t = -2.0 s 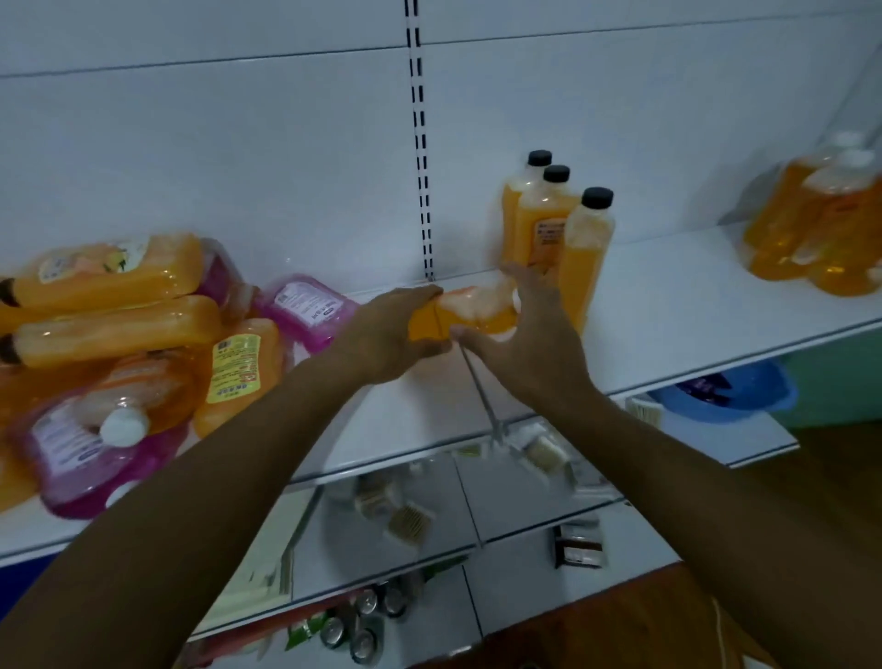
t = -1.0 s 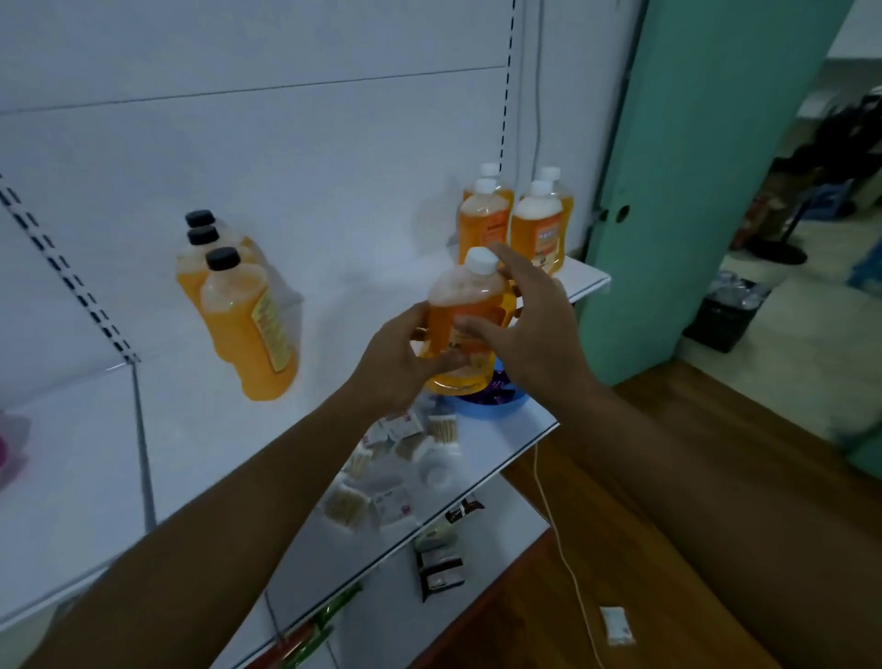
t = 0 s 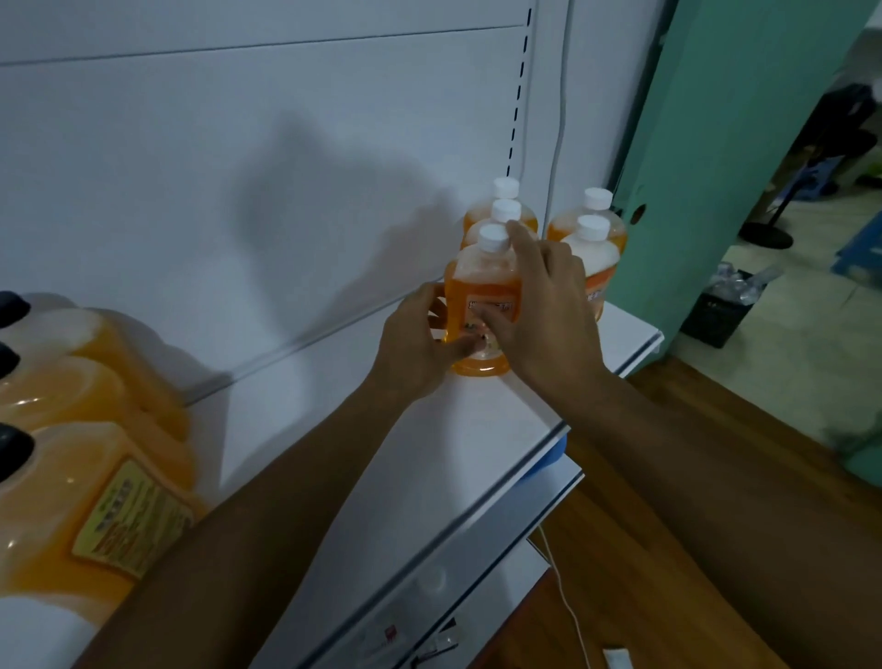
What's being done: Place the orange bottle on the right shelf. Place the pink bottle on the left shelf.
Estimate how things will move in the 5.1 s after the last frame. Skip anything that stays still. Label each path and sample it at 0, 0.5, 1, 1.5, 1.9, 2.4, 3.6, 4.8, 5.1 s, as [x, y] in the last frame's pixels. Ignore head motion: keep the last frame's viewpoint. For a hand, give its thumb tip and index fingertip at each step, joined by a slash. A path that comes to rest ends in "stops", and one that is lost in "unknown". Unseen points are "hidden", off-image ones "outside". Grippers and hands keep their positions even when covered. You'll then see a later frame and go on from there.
orange bottle with white cap: [484, 305] [473, 298] [474, 295] [486, 286] [486, 286] [486, 286] hidden hidden hidden
left hand: [486, 333]/[459, 295] [478, 326]/[454, 292] [481, 332]/[460, 302] [438, 414]/[405, 375] [405, 503]/[377, 473] outside outside unknown
right hand: [477, 303]/[512, 223] [484, 316]/[513, 241] [478, 325]/[521, 251] [403, 370]/[429, 284] [315, 486]/[331, 380] outside outside unknown

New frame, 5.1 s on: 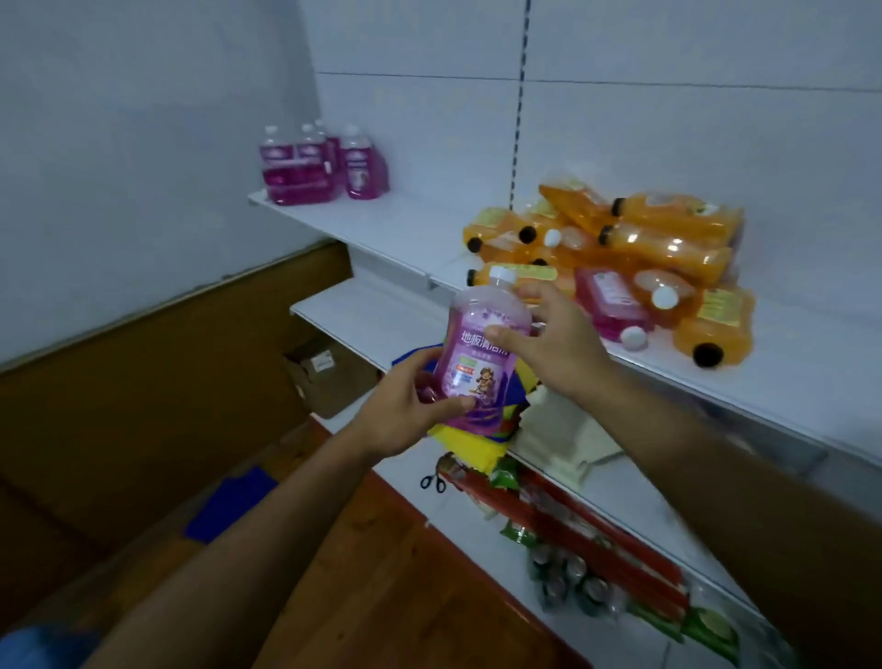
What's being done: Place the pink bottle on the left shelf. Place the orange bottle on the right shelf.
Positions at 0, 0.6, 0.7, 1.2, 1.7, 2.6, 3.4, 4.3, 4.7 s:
pink bottle with white cap: [481, 350] [329, 212] [323, 198] [293, 158] [283, 145] [300, 137] [300, 137] hidden hidden
orange bottle with black cap: [531, 280] hidden hidden hidden hidden hidden [504, 279] [527, 269] [696, 327]
left hand: [472, 395]/[460, 352] [337, 254]/[320, 232] [333, 242]/[317, 221] [316, 206]/[304, 190] [317, 199]/[305, 184] [411, 224]/[409, 210] [477, 286]/[492, 250] [487, 239]/[513, 227] [679, 282]/[710, 256]
right hand: [483, 327]/[507, 289] [333, 207]/[343, 184] [328, 197]/[336, 174] [307, 172]/[316, 151] [304, 169]/[314, 148] [436, 201]/[463, 178] [494, 264]/[525, 244] [521, 287]/[550, 267] [680, 343]/[717, 319]

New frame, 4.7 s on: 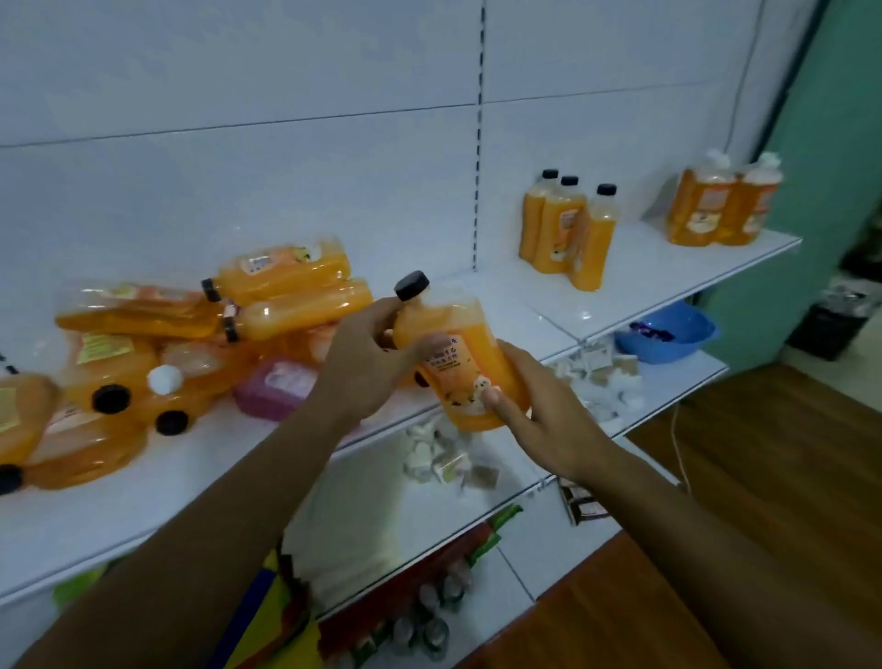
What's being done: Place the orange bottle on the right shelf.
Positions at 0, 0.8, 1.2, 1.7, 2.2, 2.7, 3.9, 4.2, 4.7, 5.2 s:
orange bottle with black cap: [459, 359] [570, 250] [548, 241] [551, 232] stops
orange bottle with black cap: [280, 270] [280, 270] [280, 270] [280, 270] [280, 270] [280, 270] [458, 243] [566, 259] [602, 257] [601, 261]
left hand: [445, 337]/[435, 296] [584, 230]/[553, 210] [557, 228]/[531, 205] [521, 260]/[484, 240] [441, 330]/[408, 311] [301, 279]/[246, 255] [442, 220]/[423, 198] [567, 235]/[554, 202] [615, 241]/[605, 198] [560, 235]/[539, 209]
right hand: [480, 386]/[479, 344] [564, 285]/[576, 269] [554, 274]/[556, 262] [537, 303]/[536, 276] [465, 343]/[452, 303] [370, 266]/[375, 245] [473, 274]/[493, 234] [562, 295]/[587, 268] [582, 298]/[617, 288] [564, 286]/[572, 277]

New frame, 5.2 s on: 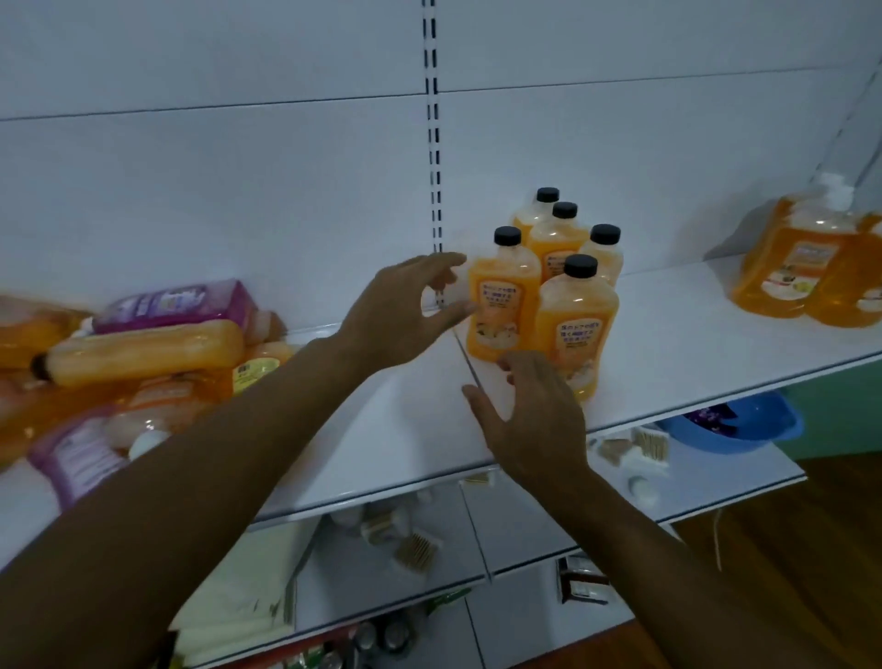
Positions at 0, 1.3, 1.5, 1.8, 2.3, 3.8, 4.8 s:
orange bottle with black cap: [141, 353] [216, 323] [290, 318] [414, 338] [477, 337] [487, 331] [487, 331]
orange bottle with white cap: [158, 411] [158, 411] [158, 411] [158, 411] [158, 411] [162, 412] [208, 337]
left hand: [474, 305]/[462, 257] [78, 284]/[46, 278] [160, 255]/[146, 247] [356, 276]/[344, 254] [462, 273]/[460, 239] [170, 372]/[176, 350] [212, 386]/[216, 340]
right hand: [466, 382]/[496, 362] [230, 327]/[242, 307] [304, 355]/[319, 323] [414, 406]/[443, 373] [473, 411]/[500, 381] [190, 454]/[198, 369] [187, 306]/[238, 262]

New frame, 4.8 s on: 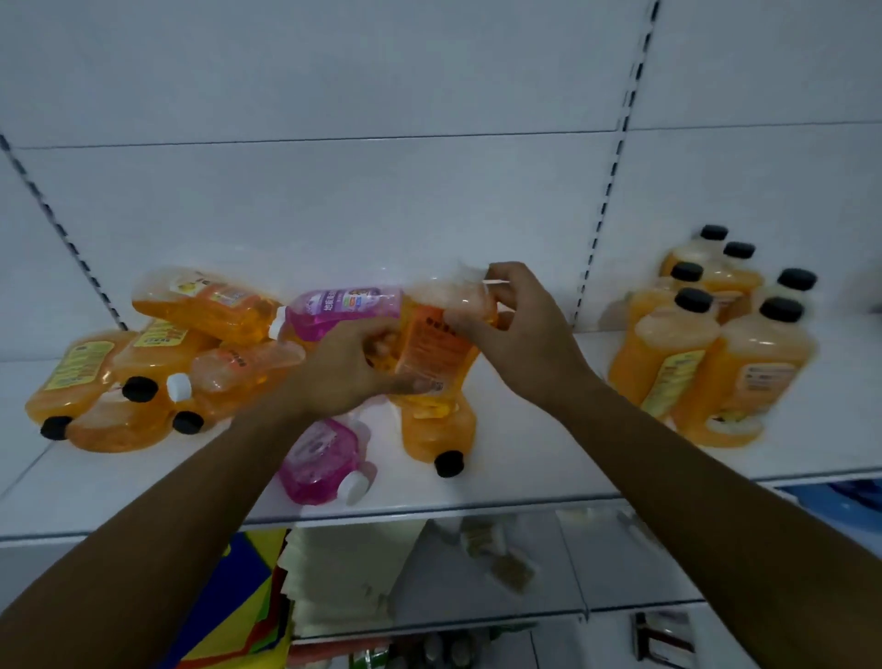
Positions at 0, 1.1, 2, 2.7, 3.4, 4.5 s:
orange bottle with white cap: [441, 338] outside outside hidden hidden hidden
orange bottle with black cap: [440, 432] [440, 432] [440, 432] [440, 432] [440, 432] [477, 373]
left hand: [427, 381]/[427, 340] outside outside [760, 545]/[661, 495] [487, 466]/[430, 402] [497, 375]/[469, 331]
right hand: [441, 310]/[470, 275] outside outside [868, 517]/[801, 421] [501, 446]/[480, 381] [490, 394]/[499, 372]

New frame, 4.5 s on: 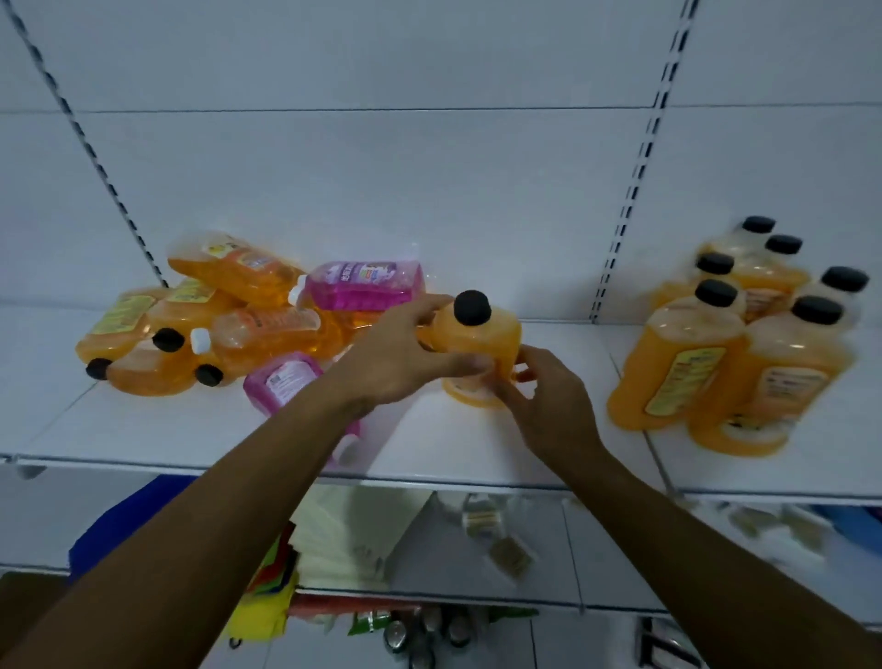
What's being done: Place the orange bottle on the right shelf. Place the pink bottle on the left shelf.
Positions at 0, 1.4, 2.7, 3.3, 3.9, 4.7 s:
orange bottle with black cap: [475, 350] [610, 291] [610, 291] [610, 291] [610, 291] hidden
pink bottle with white cap: [362, 286] [362, 286] [420, 291] [425, 293] [396, 263] outside
left hand: [486, 351]/[468, 307] [557, 270]/[542, 237] [393, 320]/[389, 261] [396, 314]/[386, 258] [363, 284]/[350, 226] outside
right hand: [485, 371]/[500, 352] [509, 325]/[536, 296] [439, 300]/[446, 270] [438, 306]/[451, 274] [420, 280]/[433, 247] outside

